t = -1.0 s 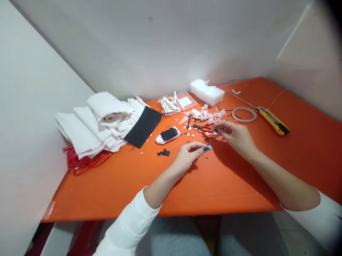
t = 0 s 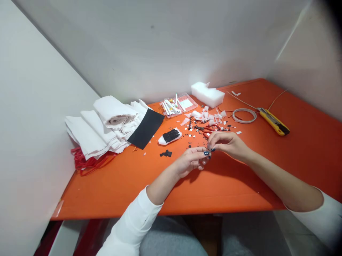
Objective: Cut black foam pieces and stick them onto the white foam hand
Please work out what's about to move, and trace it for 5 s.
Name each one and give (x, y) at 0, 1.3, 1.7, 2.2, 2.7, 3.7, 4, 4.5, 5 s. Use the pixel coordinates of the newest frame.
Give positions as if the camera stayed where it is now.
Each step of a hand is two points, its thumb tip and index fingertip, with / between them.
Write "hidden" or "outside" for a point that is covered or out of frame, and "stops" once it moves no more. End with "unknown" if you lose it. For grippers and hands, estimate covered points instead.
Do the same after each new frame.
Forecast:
white foam hand covered with black pieces: (170, 137) (161, 140) (170, 138) (197, 144) (199, 146) (200, 147) (199, 150) stops
small black foam piece: (209, 151) (208, 135) (208, 137) (209, 137) (209, 138) (211, 137) (209, 139) (208, 143) (206, 144)
left hand: (209, 155)/(209, 155) (186, 140)/(183, 136) (174, 142)/(167, 133) (196, 154)/(199, 137) (197, 155)/(200, 138) (200, 158)/(206, 142) (199, 160)/(204, 144) (199, 159)/(204, 146) (199, 159)/(204, 147)
right hand: (210, 148)/(211, 150) (209, 136)/(211, 138) (209, 138)/(210, 140) (211, 136)/(212, 138) (212, 138)/(211, 140) (211, 136)/(214, 138) (209, 140)/(212, 141) (209, 143)/(209, 144) (208, 143)/(209, 145)

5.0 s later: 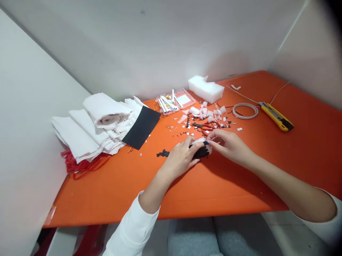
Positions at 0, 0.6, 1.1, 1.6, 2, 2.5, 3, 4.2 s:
left hand: (198, 159)/(203, 146) (201, 158)/(199, 141) (200, 159)/(200, 144) (199, 159)/(202, 146) (201, 158)/(202, 144) (201, 158)/(202, 144) (202, 158)/(204, 143) (205, 160)/(198, 134)
right hand: (208, 142)/(209, 144) (210, 140)/(209, 141) (209, 140)/(209, 143) (210, 141)/(209, 142) (210, 140)/(209, 142) (208, 138)/(209, 141) (209, 139)/(210, 142) (213, 132)/(209, 132)

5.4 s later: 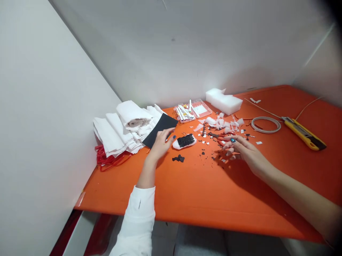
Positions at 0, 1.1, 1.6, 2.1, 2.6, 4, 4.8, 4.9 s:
thin white tape roll: (266, 124) (264, 124) (220, 122) (212, 141) (211, 145) (210, 155) (267, 122) (272, 123)
left hand: (174, 139)/(176, 132) (184, 146)/(187, 146) (192, 143)/(193, 136) (203, 155)/(207, 150) (204, 154)/(203, 141) (210, 167)/(208, 170) (201, 148)/(201, 145) (199, 146)/(201, 145)
right hand: (230, 140)/(225, 140) (260, 129)/(260, 129) (226, 134)/(224, 134) (210, 152)/(209, 152) (211, 152)/(204, 151) (214, 164)/(215, 171) (251, 124)/(260, 115) (243, 127)/(247, 120)

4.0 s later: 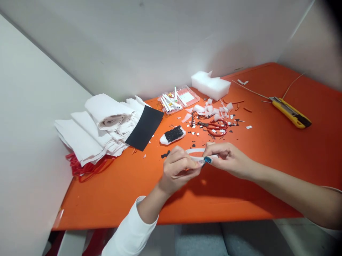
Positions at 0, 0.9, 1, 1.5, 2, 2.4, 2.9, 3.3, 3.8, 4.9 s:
thin white tape roll: (200, 155) (257, 105) (263, 107) (260, 107) stops
small black foam piece: hidden hidden hidden hidden hidden hidden (171, 156) (172, 155) (184, 149) (197, 148)
left hand: (201, 165)/(199, 169) (190, 143)/(190, 139) (187, 141)/(190, 139) (186, 144)/(204, 145) (202, 160)/(205, 144) (195, 160)/(204, 151) (170, 156)/(172, 153) (171, 157)/(171, 156) (184, 149)/(185, 149) (198, 147)/(194, 148)
right hand: (205, 161)/(207, 168) (240, 109)/(249, 99) (232, 114)/(236, 105) (205, 140)/(205, 143) (206, 144)/(209, 147) (206, 152)/(209, 153) (205, 151)/(207, 152) (203, 153)/(205, 154) (203, 151)/(203, 153) (200, 148)/(200, 151)

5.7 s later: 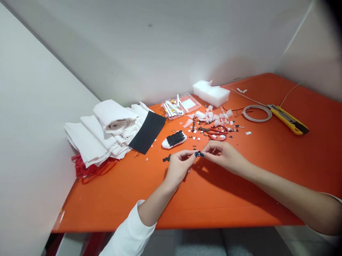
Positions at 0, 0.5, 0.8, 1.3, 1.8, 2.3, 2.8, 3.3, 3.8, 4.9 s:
left hand: (198, 154)/(199, 153) (198, 155)/(199, 153) (198, 159)/(202, 154) (200, 163)/(202, 162) (193, 151)/(197, 152) (196, 154)/(198, 152) (199, 156)/(198, 155) (198, 157)/(197, 154) (197, 158)/(196, 155) (193, 153)/(191, 151)
right hand: (202, 154)/(203, 157) (203, 155)/(204, 159) (203, 155)/(205, 159) (203, 158)/(206, 162) (207, 149)/(206, 155) (205, 155)/(200, 153) (205, 156)/(201, 155) (205, 157)/(204, 159) (205, 157)/(205, 159) (215, 142)/(208, 141)

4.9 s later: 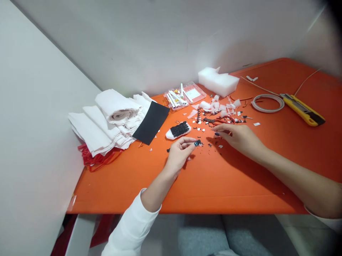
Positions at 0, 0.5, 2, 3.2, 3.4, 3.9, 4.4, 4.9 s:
small black foam piece: (199, 142) (198, 142) (203, 145) (205, 142) (205, 141) (206, 144) (206, 149) (207, 149)
left hand: (198, 143)/(196, 142) (197, 142)/(194, 141) (201, 144)/(198, 144) (201, 145)/(201, 140) (202, 145)/(202, 139) (201, 148)/(204, 142) (203, 150)/(207, 146) (207, 150)/(205, 146)
right hand: (220, 133)/(213, 132) (216, 136)/(211, 133) (207, 151)/(211, 146) (211, 140)/(213, 142) (209, 144)/(212, 144) (208, 146)/(213, 142) (208, 149)/(212, 145) (208, 148)/(211, 144)

